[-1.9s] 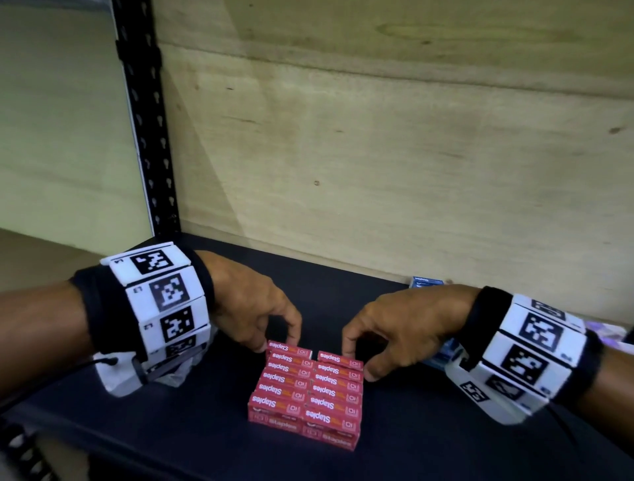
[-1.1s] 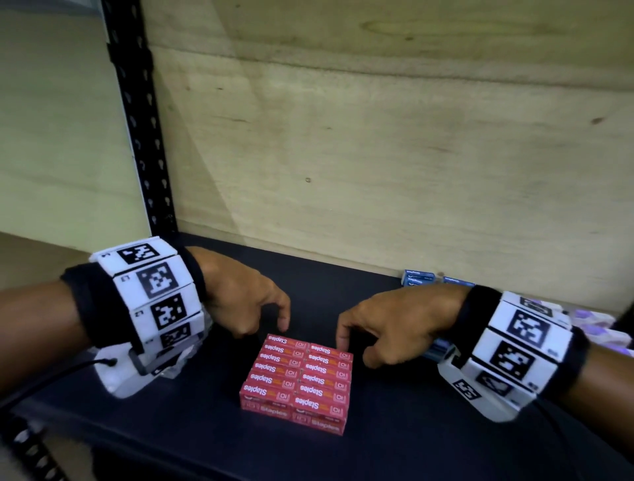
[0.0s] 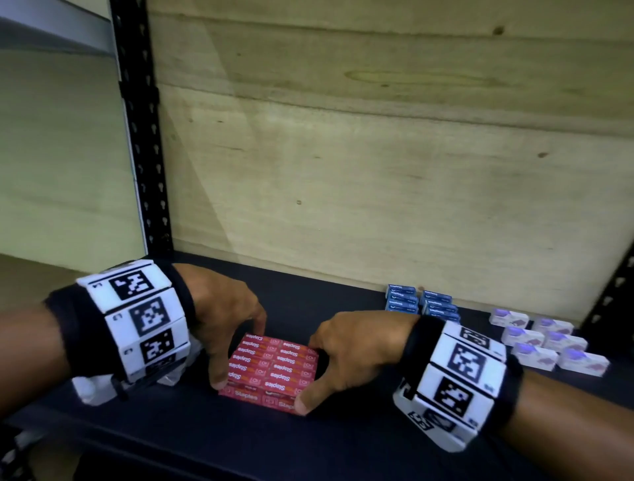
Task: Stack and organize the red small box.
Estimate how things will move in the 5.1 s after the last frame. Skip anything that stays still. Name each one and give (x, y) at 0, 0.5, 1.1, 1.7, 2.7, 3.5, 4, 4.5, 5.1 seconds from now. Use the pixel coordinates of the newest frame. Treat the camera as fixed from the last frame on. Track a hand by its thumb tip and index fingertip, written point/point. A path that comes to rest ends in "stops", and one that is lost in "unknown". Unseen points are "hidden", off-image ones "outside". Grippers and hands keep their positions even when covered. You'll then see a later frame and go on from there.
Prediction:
small blue staple box: hidden hidden (408, 353) (414, 380) (411, 434) stops
small blue staple box: hidden hidden (453, 361) (465, 388) (466, 445) (464, 450) stops
left hand: (220, 392)/(259, 351) (289, 362)/(322, 312) (399, 359)/(392, 334) (406, 376)/(396, 366) (401, 435)/(408, 420) (397, 438)/(408, 417) (403, 446)/(396, 395) (433, 352)/(423, 336) (403, 335)/(400, 315)
right hand: (293, 415)/(315, 372) (357, 395)/(342, 332) (475, 366)/(472, 347) (488, 395)/(492, 389) (485, 459)/(482, 448) (486, 467)/(481, 453) (490, 450)/(482, 443) (510, 347)/(502, 334) (468, 351)/(465, 341)

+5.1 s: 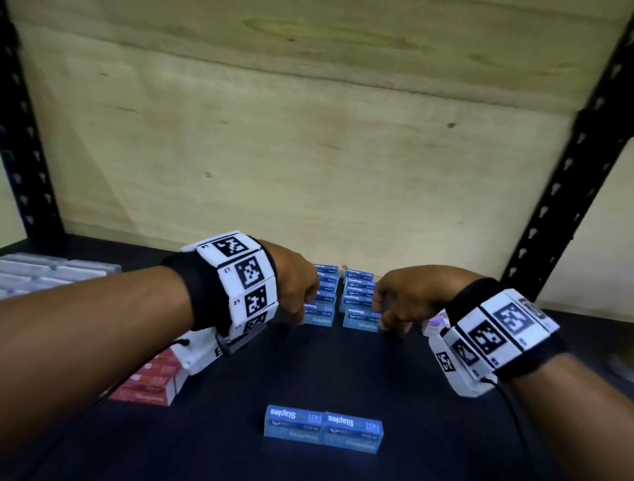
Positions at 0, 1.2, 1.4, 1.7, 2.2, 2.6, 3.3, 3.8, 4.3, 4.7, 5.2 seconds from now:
small blue staple box: (318, 315) (276, 386) (274, 396) (272, 404) (297, 402) (308, 403) (297, 401) stops
small blue staple box: (362, 319) (359, 395) (362, 403) (365, 413) (355, 410) stops
small blue staple box: (323, 300) (323, 300) (323, 300) (323, 300) (323, 300) (323, 300) (323, 300) (320, 300) (314, 319) (304, 356) (286, 387)
small blue staple box: (358, 303) (358, 303) (358, 303) (358, 303) (358, 303) (358, 303) (358, 303) (356, 305) (351, 324) (349, 361) (359, 396)
left hand: (310, 314)/(313, 294) (262, 382)/(265, 378) (261, 396)/(265, 385) (245, 400)/(280, 390) (286, 447)/(302, 398) (302, 449)/(311, 405) (321, 297)/(314, 282) (316, 297)/(315, 284) (310, 313)/(312, 304) (294, 354)/(295, 344) (264, 389)/(272, 380)
right hand: (378, 326)/(377, 317) (382, 409)/(379, 393) (384, 422)/(381, 404) (391, 444)/(368, 405) (352, 457)/(349, 412) (344, 454)/(340, 412) (377, 305)/(375, 295) (369, 307)/(372, 298) (364, 329)/(364, 322) (366, 368)/(362, 355) (376, 411)/(371, 394)

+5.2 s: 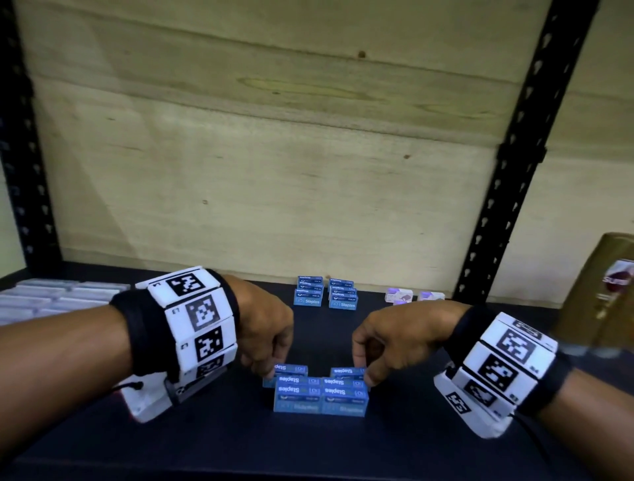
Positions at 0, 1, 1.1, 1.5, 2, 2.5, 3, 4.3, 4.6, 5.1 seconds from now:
small blue staple box: (308, 298) (308, 298) (308, 298) (308, 298) (308, 300) (297, 338) (282, 368) (301, 364) stops
small blue staple box: (343, 300) (343, 300) (343, 300) (343, 300) (343, 302) (336, 340) (346, 367) stops
small blue staple box: (309, 287) (309, 287) (309, 287) (309, 287) (309, 287) (309, 287) (309, 287) (309, 287) (311, 290) (309, 308)
small blue staple box: (343, 291) (343, 291) (343, 291) (343, 291) (343, 291) (343, 291) (343, 291) (343, 291) (341, 292) (338, 309)
left hand: (271, 375)/(276, 369) (273, 352)/(299, 350) (289, 330)/(302, 326) (299, 296)/(299, 286) (301, 300)/(302, 291) (291, 339)/(292, 330) (259, 369)/(278, 362) (305, 285)/(309, 275) (303, 289)/(308, 278) (302, 307)/(301, 301)
right hand: (363, 384)/(358, 373) (363, 367)/(348, 358) (359, 339)/(351, 332) (361, 298)/(357, 290) (355, 305)/(357, 298) (352, 345)/(348, 337) (367, 379)/(359, 368) (359, 289)/(353, 282) (356, 291)/(351, 285) (351, 308)/(349, 306)

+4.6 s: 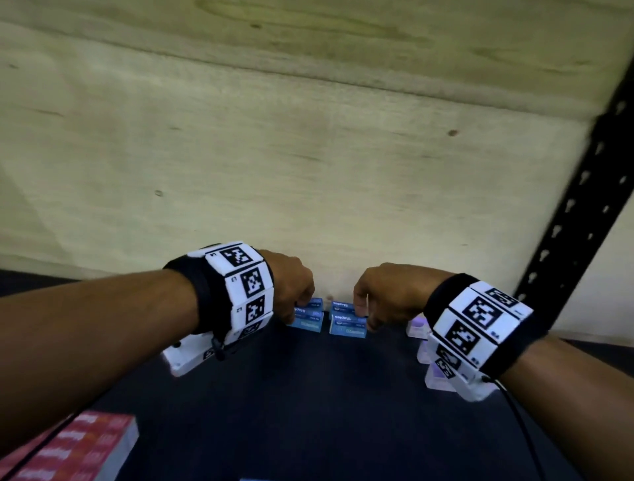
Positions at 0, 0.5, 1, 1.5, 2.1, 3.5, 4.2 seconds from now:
small blue staple box: (306, 319) (300, 352) (266, 455) (257, 473) (277, 467) stops
small blue staple box: (348, 325) (342, 357) (353, 460) (360, 479) (347, 474) stops
small blue staple box: (314, 303) (314, 303) (314, 303) (314, 303) (314, 303) (305, 319) (271, 436)
small blue staple box: (343, 307) (343, 307) (343, 307) (343, 307) (343, 307) (344, 324) (344, 438)
left hand: (294, 320)/(303, 301) (289, 355)/(290, 340) (243, 473)/(258, 439) outside/(262, 462) outside/(276, 464) (296, 316)/(293, 306) (256, 432)/(255, 414)
right hand: (369, 324)/(362, 313) (362, 358)/(358, 352) (381, 466)/(368, 452) outside/(369, 474) outside/(353, 478) (362, 320)/(359, 317) (372, 446)/(364, 436)

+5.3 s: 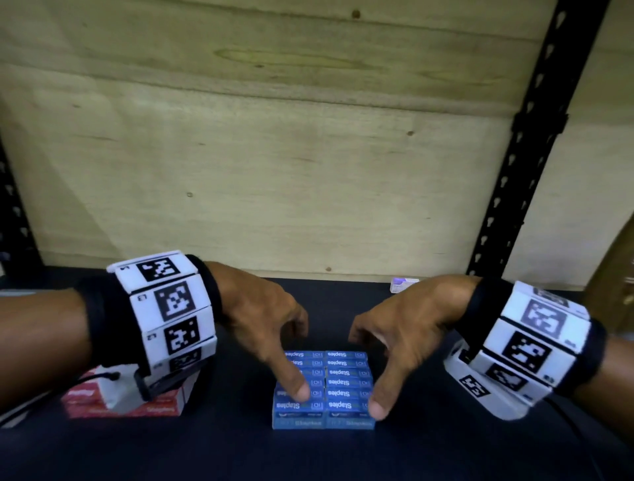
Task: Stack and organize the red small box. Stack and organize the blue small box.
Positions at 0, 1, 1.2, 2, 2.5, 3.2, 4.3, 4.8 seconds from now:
small blue staple box: (298, 417) (255, 397) stops
small blue staple box: (350, 417) (305, 393) stops
small blue staple box: (301, 394) (254, 375) (254, 375) hidden hidden hidden hidden hidden
small blue staple box: (349, 394) (304, 372) (304, 372) hidden hidden hidden hidden hidden
small blue staple box: (305, 383) (255, 365) (255, 365) hidden hidden hidden hidden hidden
small blue staple box: (349, 383) (305, 363) (305, 363) hidden hidden hidden hidden hidden
small blue staple box: (308, 373) (254, 356) (254, 356) hidden hidden hidden hidden hidden
small blue staple box: (348, 373) (305, 354) (305, 354) hidden hidden hidden hidden hidden
small blue staple box: (307, 364) (267, 347) (267, 347) hidden hidden hidden hidden hidden
small blue staple box: (347, 364) (305, 346) (305, 346) hidden hidden hidden hidden hidden
small blue staple box: (305, 355) (274, 340) (274, 340) hidden hidden hidden hidden hidden
small blue staple box: (347, 355) (306, 340) (306, 340) hidden hidden hidden hidden hidden
small white and purple box: hidden hidden hidden (423, 315) (414, 356) (420, 387) stops
small white and purple box: hidden hidden hidden (457, 313) (451, 350) (465, 388) stops
left hand: (309, 395)/(309, 338) (282, 386)/(285, 313) (361, 326)/(346, 290) (422, 314)/(412, 300) (414, 360)/(402, 341) (418, 395)/(406, 375) (408, 300)/(402, 281) (413, 299)/(411, 291)
right hand: (373, 416)/(358, 367) (345, 398)/(324, 324) (411, 339)/(398, 301) (478, 314)/(477, 306) (467, 355)/(465, 344) (483, 399)/(479, 385) (461, 301)/(457, 280) (466, 297)/(464, 296)

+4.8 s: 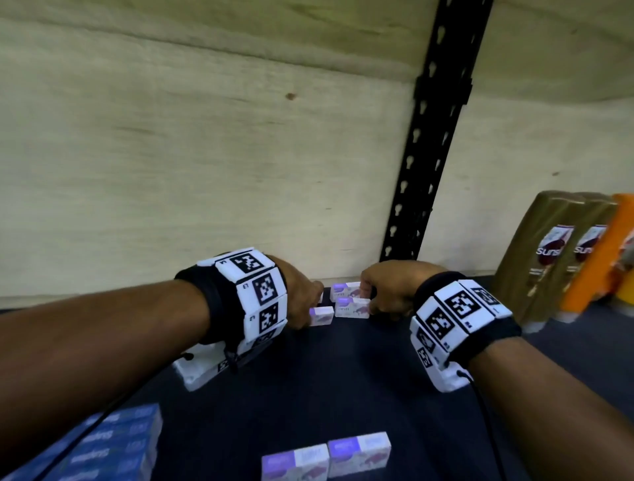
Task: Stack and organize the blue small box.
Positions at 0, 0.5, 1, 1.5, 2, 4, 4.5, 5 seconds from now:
small white and purple box: (320, 315) (284, 350) (262, 428) (278, 448) (310, 434) (297, 437) stops
small white and purple box: (353, 307) (350, 326) (359, 401) (369, 421) (354, 421) (358, 425) stops
small white and purple box: (306, 295) (306, 295) (306, 295) (306, 295) (306, 295) (313, 307) (298, 352) (275, 426)
small white and purple box: (346, 291) (346, 291) (346, 291) (346, 291) (346, 291) (361, 327) (351, 362) (359, 406)
left hand: (310, 313)/(310, 302) (286, 342)/(281, 331) (245, 431)/(255, 415) outside/(275, 451) outside/(298, 448) (300, 313)/(296, 297) unknown
right hand: (373, 303)/(373, 299) (361, 330)/(367, 326) (385, 413)/(376, 393) (408, 468)/(372, 421) (372, 467)/(345, 427) (377, 330)/(379, 324) (370, 367)/(365, 357) (386, 420)/(373, 408)

